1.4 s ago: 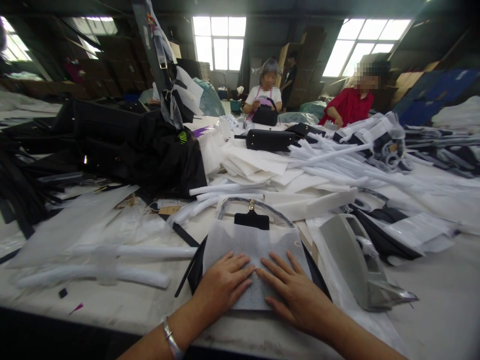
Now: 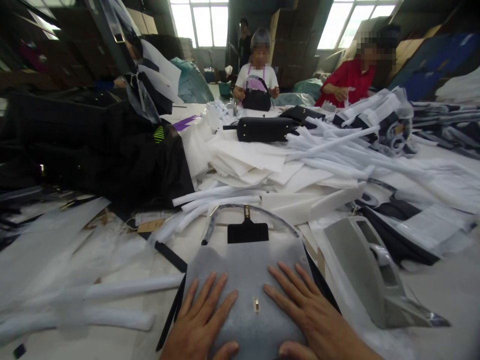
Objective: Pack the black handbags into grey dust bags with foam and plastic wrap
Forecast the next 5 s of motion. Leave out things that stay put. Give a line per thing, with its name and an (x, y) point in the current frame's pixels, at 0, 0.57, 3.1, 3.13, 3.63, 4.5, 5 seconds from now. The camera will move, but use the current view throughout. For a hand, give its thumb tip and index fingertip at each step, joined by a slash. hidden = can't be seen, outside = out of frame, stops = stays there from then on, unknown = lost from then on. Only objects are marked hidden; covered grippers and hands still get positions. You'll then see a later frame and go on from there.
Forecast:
black handbag: (251, 290) (253, 285) (250, 249) (251, 249) (249, 240) (249, 258) (251, 252)
translucent grey protective sheet: (252, 300) (254, 291) (244, 252) (244, 253) (245, 246) (249, 266) (252, 259)
left hand: (232, 340)/(237, 294) (237, 327)/(241, 290) (235, 256)/(239, 245) (235, 258)/(237, 246) (239, 247)/(236, 246) (237, 256)/(237, 255) (240, 261)/(248, 259)
right hand: (281, 353)/(266, 289) (280, 319)/(273, 280) unknown

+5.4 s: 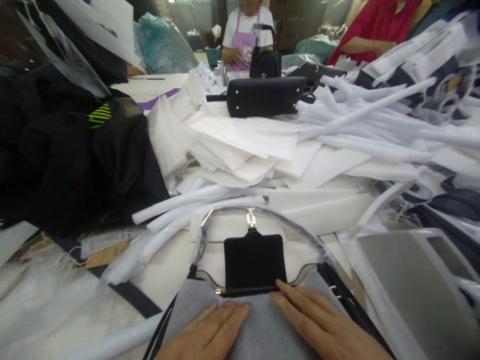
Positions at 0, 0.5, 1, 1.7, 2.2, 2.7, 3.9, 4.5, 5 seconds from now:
black handbag: (257, 312) (265, 348) outside outside outside outside outside outside outside
translucent grey protective sheet: (258, 330) outside outside outside outside outside outside outside outside
right hand: (293, 352)/(276, 299) outside/(272, 312) outside/(277, 346) outside/(294, 356) unknown

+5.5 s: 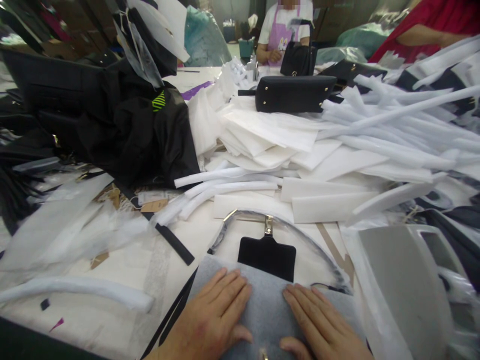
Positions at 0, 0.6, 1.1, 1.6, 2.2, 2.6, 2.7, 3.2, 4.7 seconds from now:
black handbag: (265, 312) (264, 316) (263, 312) (262, 312) (263, 312) (263, 324) (263, 328) (261, 343) (261, 337)
translucent grey protective sheet: (265, 318) (264, 332) (263, 323) (262, 323) (262, 321) (263, 339) (263, 345) outside (259, 353)
left hand: (258, 338)/(251, 291) (249, 303)/(248, 292) (249, 293)/(239, 290) (240, 288)/(237, 288) (244, 283)/(244, 291) (251, 325)/(254, 299) (258, 356)/(253, 301) outside/(259, 315) outside/(260, 322)
right hand: (285, 335)/(284, 298) (303, 313)/(291, 297) (292, 300)/(294, 303) (294, 287)/(284, 279) (291, 322)/(280, 296) (281, 351)/(282, 301) (284, 349)/(283, 301) outside/(273, 325) (283, 338)/(275, 296)

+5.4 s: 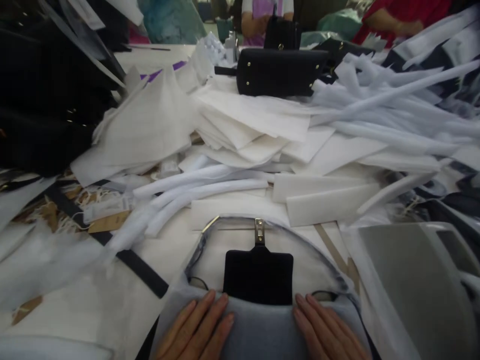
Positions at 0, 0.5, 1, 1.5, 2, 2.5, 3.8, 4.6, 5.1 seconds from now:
black handbag: (259, 359) (258, 334) (257, 336) (256, 334) (260, 359) outside outside outside outside
translucent grey protective sheet: outside (253, 345) (255, 352) (255, 348) outside outside outside outside outside

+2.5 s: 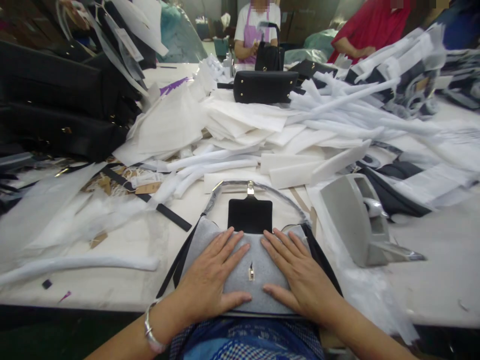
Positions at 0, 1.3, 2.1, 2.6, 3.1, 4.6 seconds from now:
black handbag: (251, 262) (246, 269) (246, 265) (246, 264) (249, 266) (249, 280)
white rectangular foam pad: (341, 162) (341, 162) (341, 162) (341, 162) (319, 161) (251, 263)
left hand: (248, 299)/(250, 246) (250, 304)/(251, 257) unknown
right hand: (265, 284)/(261, 243) (253, 285)/(243, 263) (255, 275)/(247, 274) (252, 266)/(254, 265) (326, 154)/(322, 153) (245, 301)/(227, 290)

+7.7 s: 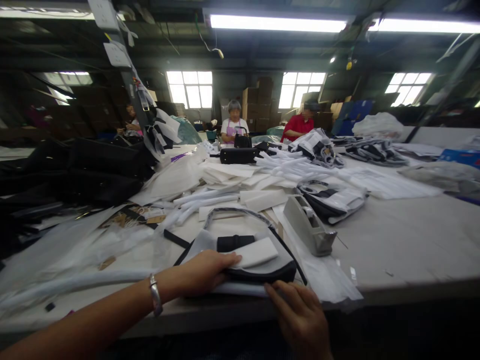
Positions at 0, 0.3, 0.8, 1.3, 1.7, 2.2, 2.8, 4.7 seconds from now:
black handbag: (236, 258) (237, 258) (235, 257) (236, 257) (236, 259) (232, 255) (229, 250) (233, 253)
translucent grey protective sheet: hidden (216, 252) (233, 257) (235, 257) (234, 259) (225, 252) (216, 244) (231, 252)
white rectangular foam pad: hidden (236, 257) (236, 263) (236, 262) (236, 262) (225, 253) (222, 245) (233, 257)
right hand: (285, 297)/(267, 284) (283, 297)/(266, 286) (265, 279)/(250, 265) (276, 290)/(259, 279) (280, 306)/(274, 306) (262, 288)/(257, 286) (319, 280)/(313, 269) unknown

